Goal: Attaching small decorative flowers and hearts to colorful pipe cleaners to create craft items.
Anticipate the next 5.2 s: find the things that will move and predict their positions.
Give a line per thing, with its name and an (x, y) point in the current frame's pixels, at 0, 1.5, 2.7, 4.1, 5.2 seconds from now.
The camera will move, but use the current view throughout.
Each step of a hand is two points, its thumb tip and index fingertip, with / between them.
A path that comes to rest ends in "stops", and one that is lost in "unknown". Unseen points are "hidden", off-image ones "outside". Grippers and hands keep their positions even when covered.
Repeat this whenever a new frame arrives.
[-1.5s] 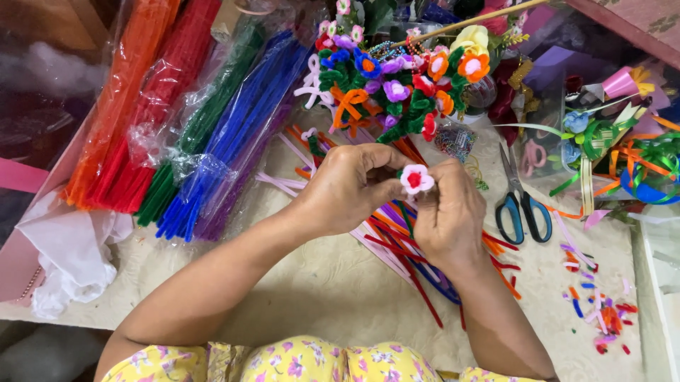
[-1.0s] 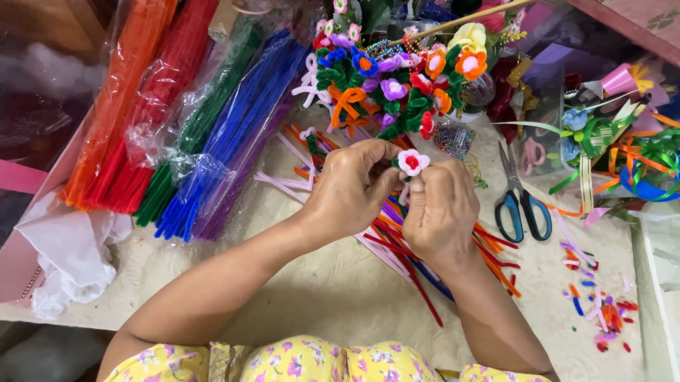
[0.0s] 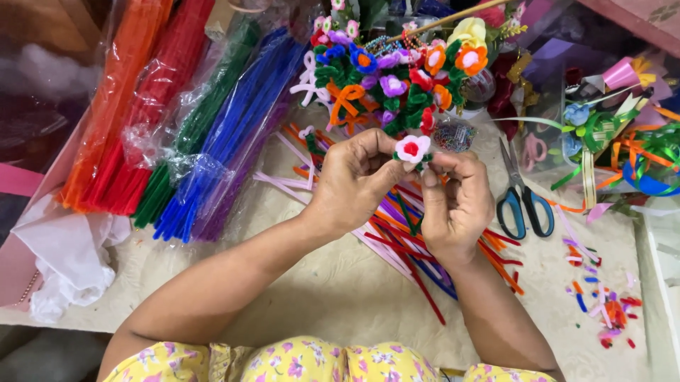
pink pipe-cleaner flower with red center: (412, 150) (425, 157) (431, 162) (432, 168) (418, 163)
left hand: (412, 161)/(411, 153) (421, 172)/(411, 170) (408, 172)/(404, 170) (419, 183)/(415, 171) (416, 176)/(418, 164)
right hand: (437, 169)/(439, 160) (422, 185)/(417, 181) (426, 183)/(413, 181) (442, 183)/(436, 175) (455, 175)/(439, 175)

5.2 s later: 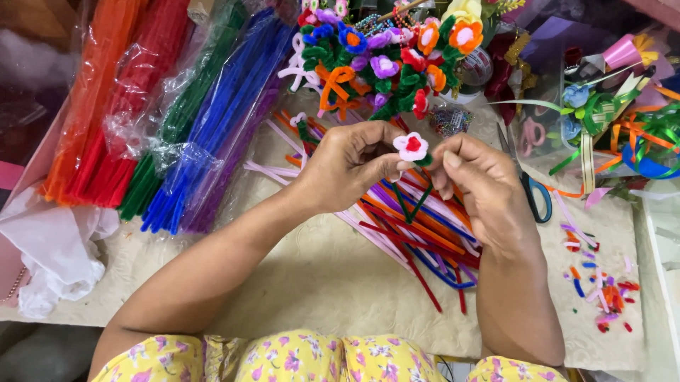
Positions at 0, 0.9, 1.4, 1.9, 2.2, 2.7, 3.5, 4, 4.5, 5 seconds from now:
pink pipe-cleaner flower with red center: (411, 147) (372, 183) (368, 172) (378, 172) hidden hidden hidden hidden hidden hidden
short green pipe cleaner: (410, 216) (410, 216) (405, 215) (434, 185) (447, 184) (444, 151) (437, 145) (423, 144) (410, 153) (410, 132)
left hand: (409, 161)/(412, 148) (373, 202)/(363, 202) (360, 185)/(360, 176) (369, 180)/(368, 160) (429, 165)/(448, 155) (435, 177)/(450, 135) (428, 150)/(433, 159) (418, 144)/(431, 157) (413, 137)/(425, 158) (417, 151)/(426, 146)
right hand: (450, 159)/(434, 160) (449, 188)/(444, 192) (418, 205)/(412, 196) (433, 203)/(435, 196) (452, 189)/(447, 193) (449, 156)/(442, 150) (443, 152)/(456, 116) (454, 146)/(434, 136) (444, 150)/(420, 139) (452, 145)/(420, 136)

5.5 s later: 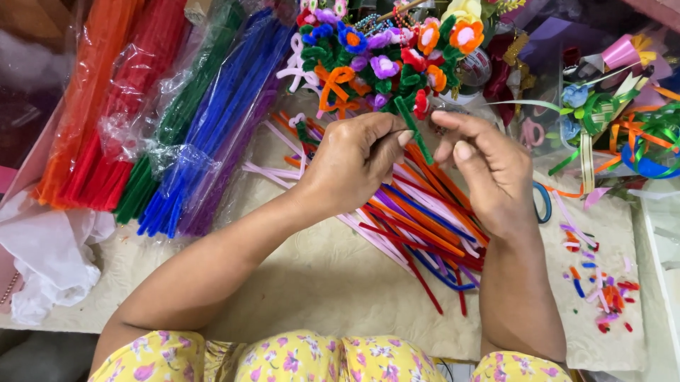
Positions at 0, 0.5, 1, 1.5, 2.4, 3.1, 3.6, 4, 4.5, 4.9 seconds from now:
short green pipe cleaner: (414, 133) (429, 157) (433, 164) (436, 192) (414, 143) (410, 151) (418, 160) (425, 154) (441, 151) (434, 151)
left hand: (401, 134)/(410, 142) (415, 158)/(418, 169) (414, 181)/(416, 185) (436, 196)/(440, 196) (416, 149)/(415, 145) (410, 143)/(413, 139) (422, 156)/(424, 146) (412, 162)/(424, 150) (429, 164)/(436, 151) (427, 168)/(446, 151)
right hand: (459, 142)/(436, 117) (442, 160)/(444, 157) (433, 165)/(427, 156) (447, 175)/(443, 173) (416, 166)/(425, 165) (425, 158)/(414, 153) (423, 165)/(424, 157) (444, 152)/(432, 155) (443, 155)/(439, 166) (440, 162)/(432, 166)

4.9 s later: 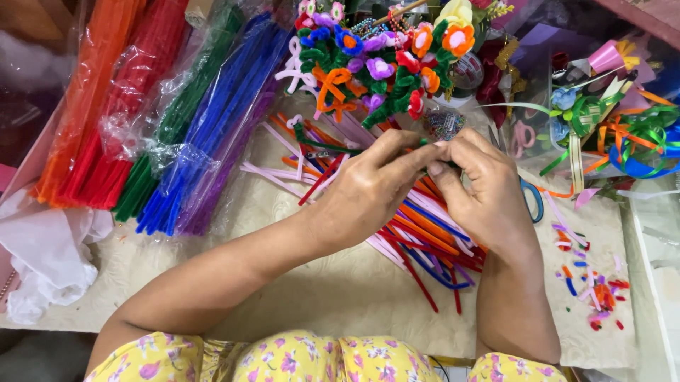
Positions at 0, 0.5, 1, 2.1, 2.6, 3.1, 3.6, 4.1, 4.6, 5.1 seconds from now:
short green pipe cleaner: (428, 149) (423, 158) (427, 167) (430, 151) (419, 167) (412, 150) (411, 159) (414, 161) (422, 170) (426, 166)
left hand: (421, 164)/(440, 148) (421, 154)/(430, 132) (419, 168)/(418, 161) (421, 148)/(421, 137) (421, 170)/(425, 155) (418, 146)/(425, 133) (419, 167)/(436, 152) (425, 154)/(432, 138) (414, 157)/(418, 174) (419, 155)/(420, 178)
right hand: (435, 160)/(427, 163) (434, 158)/(426, 161) (442, 150)/(432, 165) (438, 153)/(420, 170) (420, 166)/(424, 194) (416, 155)/(397, 129) (421, 162)/(400, 143) (418, 163)/(404, 180) (426, 169)/(433, 201) (428, 166)/(431, 199)

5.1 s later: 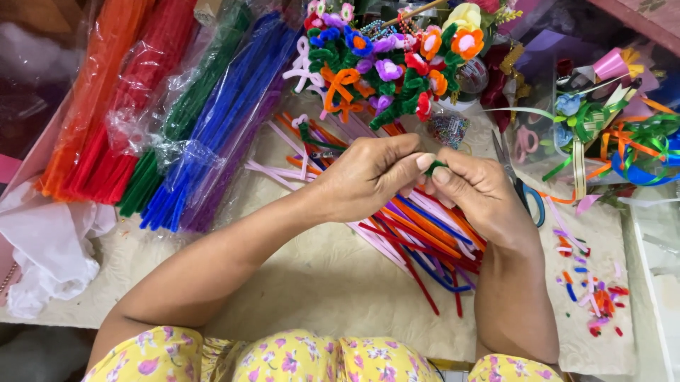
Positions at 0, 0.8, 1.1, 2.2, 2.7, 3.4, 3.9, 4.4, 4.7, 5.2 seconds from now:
short green pipe cleaner: (433, 168) (439, 175) (433, 169) (419, 139) (421, 154) (413, 151) (414, 150) (410, 143) (418, 151) (427, 163)
left hand: (428, 157)/(427, 179) (423, 163)/(427, 181) (427, 163)/(416, 174) (413, 130)/(416, 135) (419, 144)/(419, 151) (415, 145)/(413, 157) (423, 149)/(421, 151) (414, 142)/(413, 148) (427, 153)/(417, 153) (419, 151)/(406, 167)
right hand: (435, 168)/(437, 200) (448, 169)/(435, 169) (445, 172)/(432, 175) (417, 159)/(410, 164) (438, 158)/(431, 160) (419, 160)/(425, 153) (431, 160)/(425, 165) (430, 155)/(427, 146) (436, 162)/(434, 170) (440, 164)/(435, 175)

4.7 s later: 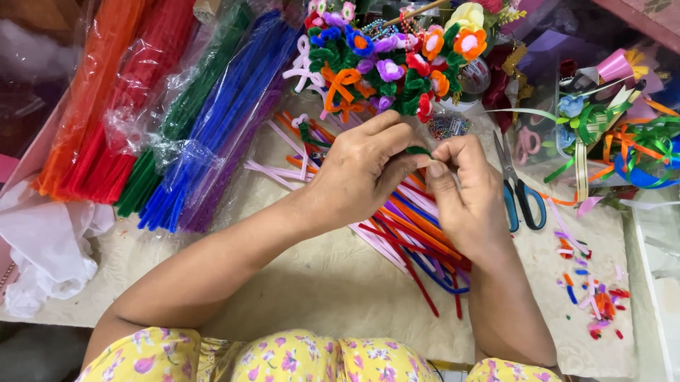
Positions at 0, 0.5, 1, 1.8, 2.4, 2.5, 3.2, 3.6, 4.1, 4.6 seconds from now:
pink pipe-cleaner flower with red center: hidden hidden hidden hidden hidden hidden (392, 159) (397, 182) (330, 140) (351, 156)
short green pipe cleaner: (419, 152) (428, 164) (436, 169) (433, 173) (489, 129) (484, 128) (430, 162) (449, 154) (445, 150) (418, 157)
left hand: (428, 154)/(418, 154) (420, 151)/(406, 168) (427, 155)/(429, 180) (423, 156)/(429, 185) (384, 197)/(367, 181) (371, 183)/(364, 183) (398, 179)/(400, 173) (389, 202)/(391, 189) (322, 159)/(321, 143) (359, 172)/(341, 158)
right hand: (437, 163)/(435, 171) (441, 165)/(436, 176) (447, 169)/(433, 182) (445, 177)/(433, 190) (494, 146)/(488, 153) (488, 148)/(483, 155) (426, 175)/(422, 178) (441, 165)/(439, 168) (438, 161)/(437, 165) (416, 170)/(417, 173)

